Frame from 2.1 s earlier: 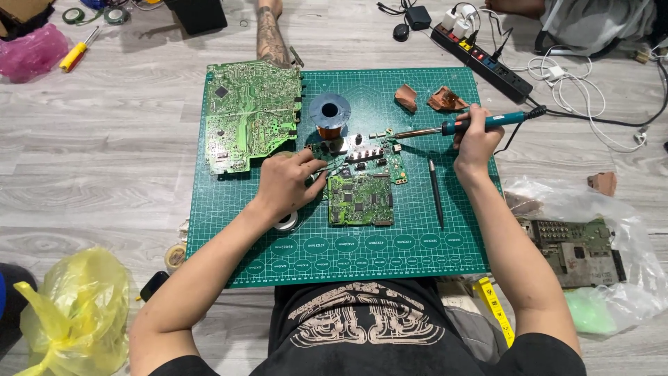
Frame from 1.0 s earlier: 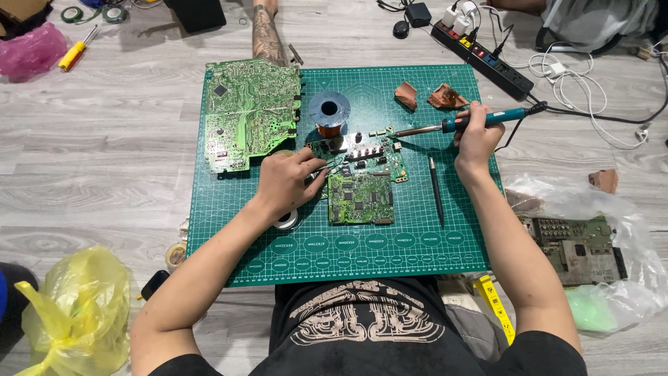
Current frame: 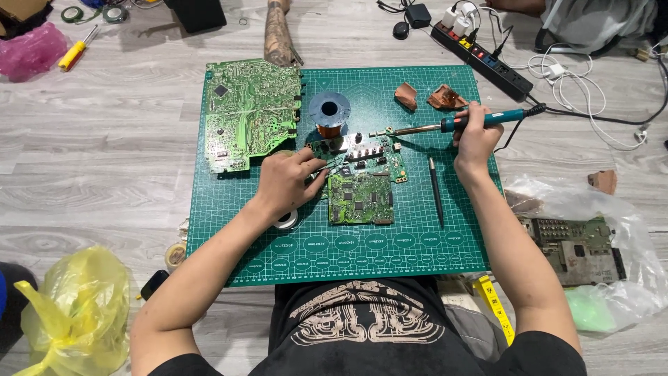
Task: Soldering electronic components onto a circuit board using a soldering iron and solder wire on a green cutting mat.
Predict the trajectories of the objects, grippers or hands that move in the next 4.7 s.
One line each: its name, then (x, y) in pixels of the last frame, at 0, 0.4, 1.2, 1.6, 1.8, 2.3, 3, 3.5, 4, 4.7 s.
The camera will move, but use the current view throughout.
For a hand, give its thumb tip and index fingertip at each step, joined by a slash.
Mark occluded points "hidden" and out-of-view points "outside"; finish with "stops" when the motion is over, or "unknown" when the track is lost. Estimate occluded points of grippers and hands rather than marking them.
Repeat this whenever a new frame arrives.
teal soldering iron: (456, 124) (458, 123) (455, 124) (460, 126) (462, 124) (475, 110) (481, 91) (456, 117) (443, 119) (448, 115)
left hand: (324, 168)/(323, 166) (326, 165)/(325, 164) (322, 164)/(322, 160) (326, 166)/(325, 162) (322, 168)/(323, 160) (306, 220)/(322, 190) unknown
right hand: (475, 102)/(459, 117) (477, 102)/(460, 118) (473, 103)/(458, 119) (479, 104)/(463, 120) (483, 106)/(467, 117) (501, 102)/(479, 102) (507, 86)/(490, 84) (485, 113)/(467, 114) (466, 103)/(447, 111) (470, 104)/(461, 109)

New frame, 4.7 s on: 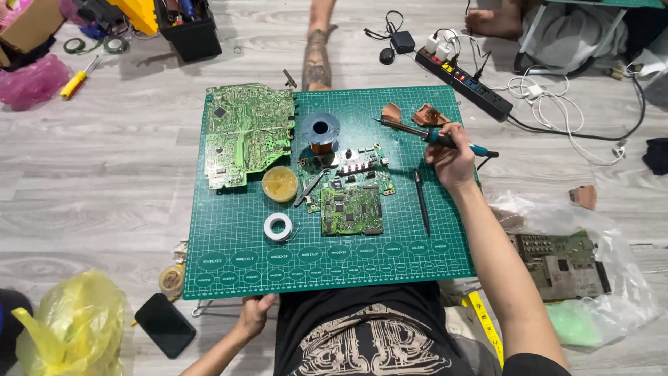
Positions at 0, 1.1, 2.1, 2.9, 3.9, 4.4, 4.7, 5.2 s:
teal soldering iron: (436, 137) (424, 143) (430, 144) (389, 154) (377, 166) (377, 166) (378, 166) (387, 160)
metal tweezers: (310, 188) (310, 188) (294, 152) stops
crumpled white tissue: hidden (286, 268) (284, 174) (273, 180) stops
left hand: (273, 297)/(275, 285) (283, 269)/(281, 276) (294, 159)/(292, 156) (276, 150)/(286, 149) (269, 149)/(281, 148) (269, 149)/(281, 150) (271, 149)/(281, 149) (276, 154)/(285, 149)
right hand: (456, 127)/(447, 132) (443, 129)/(434, 135) (452, 126)/(437, 134) (394, 153)/(389, 147) (382, 167)/(374, 160) (382, 166)/(375, 161) (381, 166)/(374, 160) (391, 156)/(384, 155)

